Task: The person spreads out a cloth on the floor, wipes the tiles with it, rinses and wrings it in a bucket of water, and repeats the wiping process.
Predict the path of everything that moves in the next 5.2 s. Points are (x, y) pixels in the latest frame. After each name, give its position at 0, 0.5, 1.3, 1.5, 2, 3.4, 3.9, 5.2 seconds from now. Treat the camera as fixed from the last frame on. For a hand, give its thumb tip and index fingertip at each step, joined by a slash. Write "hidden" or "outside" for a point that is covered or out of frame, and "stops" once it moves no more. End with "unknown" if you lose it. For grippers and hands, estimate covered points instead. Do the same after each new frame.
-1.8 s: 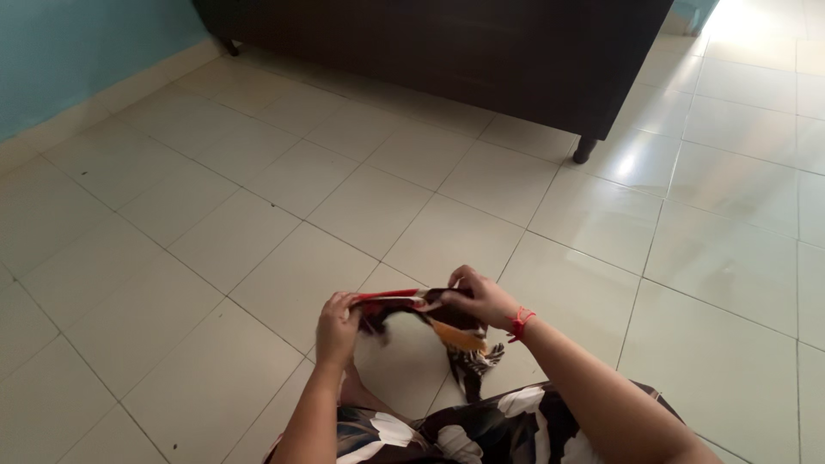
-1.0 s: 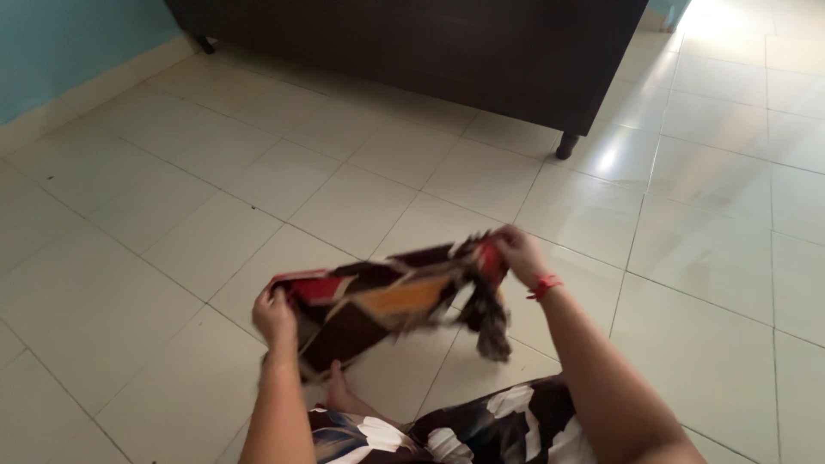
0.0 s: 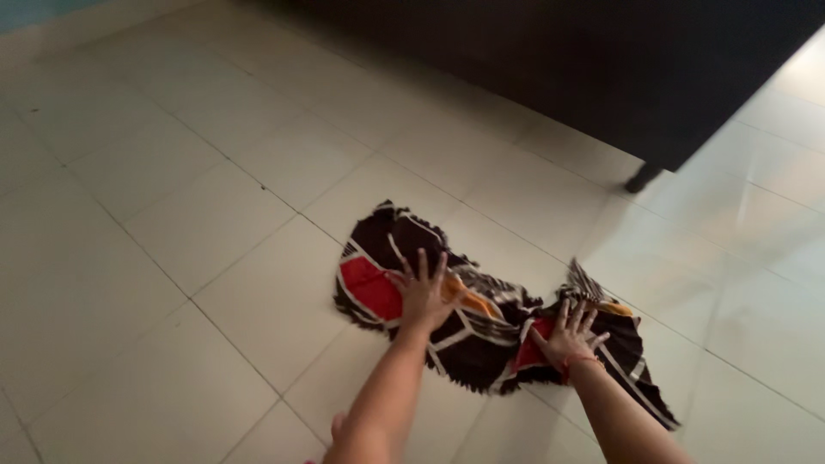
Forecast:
dark patterned cloth with red and yellow patches: (480, 322) (334, 278) (275, 422) (306, 406) (222, 358) (496, 375) (444, 373) (471, 370)
left hand: (469, 291)/(445, 251) (276, 252)/(235, 229) (236, 443)/(170, 438) (286, 424)/(243, 385) (251, 347)/(209, 327) (473, 368)/(431, 325) (429, 342)/(380, 332) (476, 389)/(439, 347)
right hand: (527, 332)/(567, 301) (376, 284)/(408, 246) (347, 374)/(348, 324) (374, 358)/(384, 304) (217, 323)/(222, 277) (589, 441)/(594, 379) (489, 422)/(463, 393) (510, 422)/(499, 368)

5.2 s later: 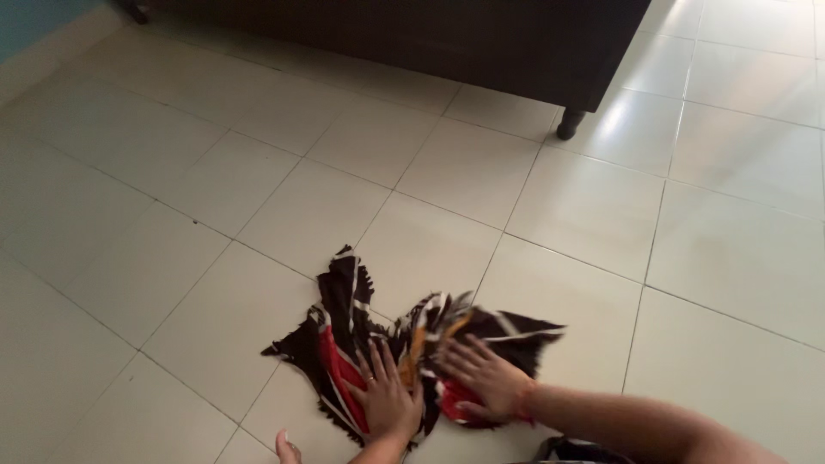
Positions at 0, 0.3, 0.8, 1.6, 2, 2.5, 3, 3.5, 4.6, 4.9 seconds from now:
dark patterned cloth with red and yellow patches: (412, 361) (371, 335) (394, 251) (462, 352) (437, 353) (363, 337) (407, 323) (409, 320) (365, 323) (417, 317)
left hand: (421, 378)/(381, 345) (395, 345)/(359, 324) (399, 256)/(362, 240) (429, 370)/(396, 333) (431, 377)/(398, 339) (418, 375)/(382, 350) (410, 365)/(382, 340) (411, 362)/(382, 336) (406, 361)/(370, 342) (406, 354)/(372, 341)
right hand: (455, 404)/(438, 354) (415, 352)/(393, 331) (455, 238)/(461, 204) (557, 383)/(579, 332) (491, 292)/(503, 244) (346, 325)/(334, 280) (426, 261)/(458, 219) (428, 262)/(459, 221) (364, 279)/(362, 267) (460, 232)/(483, 202)

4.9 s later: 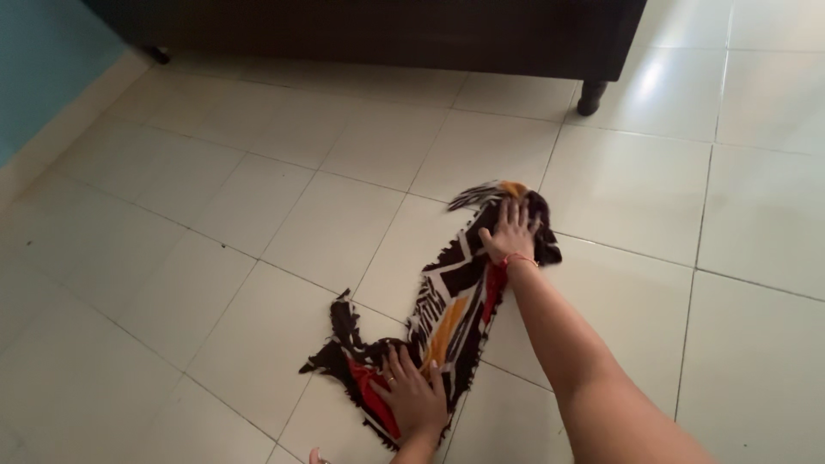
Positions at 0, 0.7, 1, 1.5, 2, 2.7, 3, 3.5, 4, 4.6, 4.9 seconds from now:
dark patterned cloth with red and yellow patches: (441, 322) (398, 332) (439, 314) (384, 335) (442, 311) (451, 373) (444, 348) (466, 338) (432, 345) (456, 340) (460, 341)
right hand: (479, 231)/(500, 197) (384, 283)/(384, 244) (471, 225)/(494, 201) (362, 316)/(356, 282) (471, 232)/(491, 219) (483, 422)/(472, 365) (454, 299)/(445, 275) (536, 325)/(561, 284) (445, 318)/(438, 278) (509, 337)/(515, 293) (523, 287)/(530, 245)

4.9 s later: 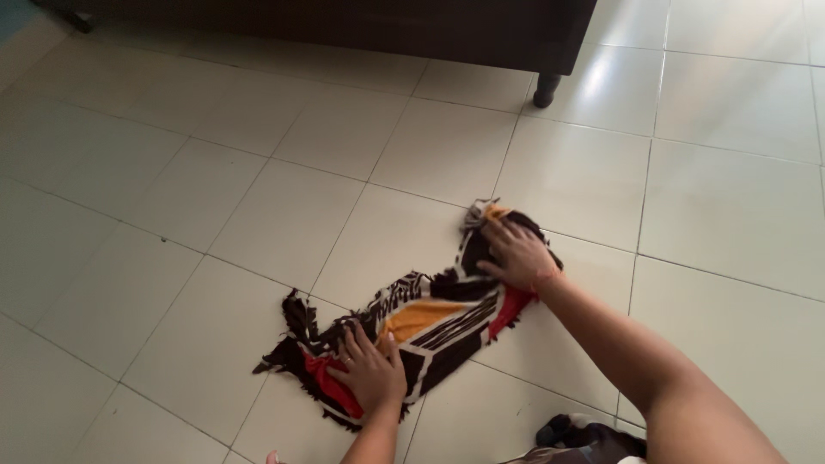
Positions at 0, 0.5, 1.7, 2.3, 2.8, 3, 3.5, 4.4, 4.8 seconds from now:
dark patterned cloth with red and yellow patches: (419, 322) (414, 330) (410, 338) (419, 326) (417, 342) (426, 327) (440, 322) (454, 322) (439, 314)
left hand: (389, 337)/(354, 324) (389, 336)/(354, 324) (387, 331)/(354, 321) (388, 331)/(355, 320) (389, 330)/(355, 320) (388, 330)/(354, 320) (393, 325)/(359, 312) (397, 322)/(365, 309) (396, 321)/(366, 309)
right hand: (477, 267)/(483, 226) (461, 331)/(460, 299) (453, 339)/(451, 314) (460, 287)/(467, 269) (444, 289)/(439, 256) (455, 240)/(467, 207) (538, 271)/(560, 237) (571, 275)/(600, 245) (499, 220)/(515, 191)

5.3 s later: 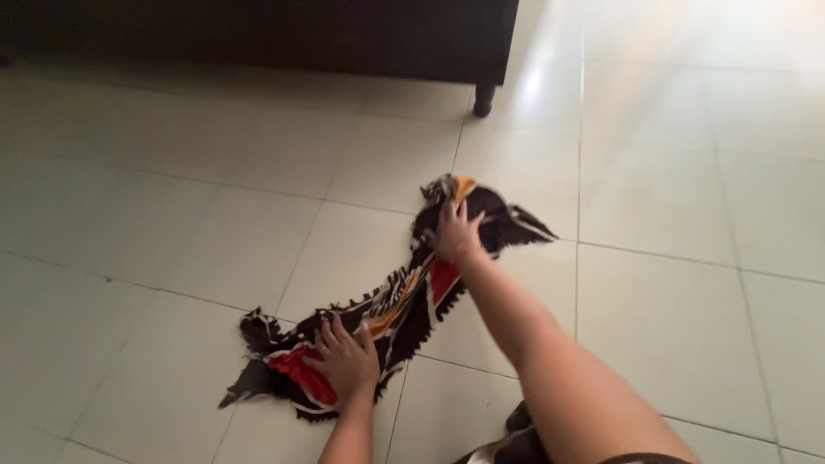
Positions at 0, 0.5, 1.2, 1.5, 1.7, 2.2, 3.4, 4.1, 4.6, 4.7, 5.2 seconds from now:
dark patterned cloth with red and yellow patches: (397, 307) (383, 356) (296, 387) (297, 350) (308, 363) (237, 359) (326, 381) (247, 329) (340, 329) (349, 337) (303, 365)
left hand: (363, 324)/(332, 315) (390, 391)/(354, 360) (206, 404)/(201, 394) (251, 418)/(248, 401) (284, 405)/(270, 390) (252, 369)/(237, 360) (336, 384)/(325, 381) (289, 377)/(259, 361) (345, 389)/(334, 383) (345, 389)/(335, 386) (308, 389)/(306, 386)
right hand: (425, 232)/(444, 204) (426, 334)/(427, 313) (371, 323)/(372, 300) (435, 305)/(429, 290) (384, 315)/(387, 295) (233, 356)/(239, 312) (326, 426)/(331, 368) (253, 312)/(248, 271) (364, 311)/(381, 268) (374, 322)/(394, 280) (300, 398)/(295, 350)

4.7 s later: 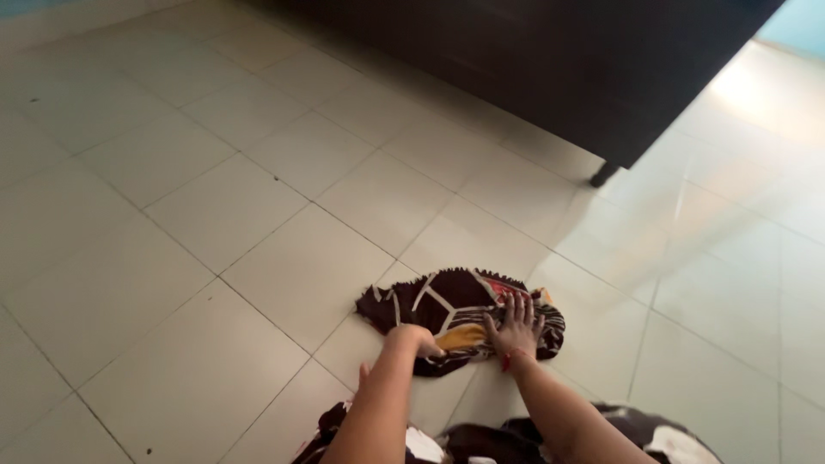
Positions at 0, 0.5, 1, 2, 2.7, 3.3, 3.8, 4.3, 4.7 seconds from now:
dark patterned cloth with red and yellow patches: (458, 317) (419, 320) (411, 286) (445, 334) outside outside outside outside outside
left hand: (441, 354)/(425, 351) (415, 339)/(407, 338) (421, 332)/(405, 326) (429, 381)/(424, 363) outside outside outside outside outside
right hand: (484, 314)/(511, 290) (411, 342)/(420, 305) (418, 263)/(431, 237) (466, 358)/(487, 338) outside/(291, 440) outside outside outside outside

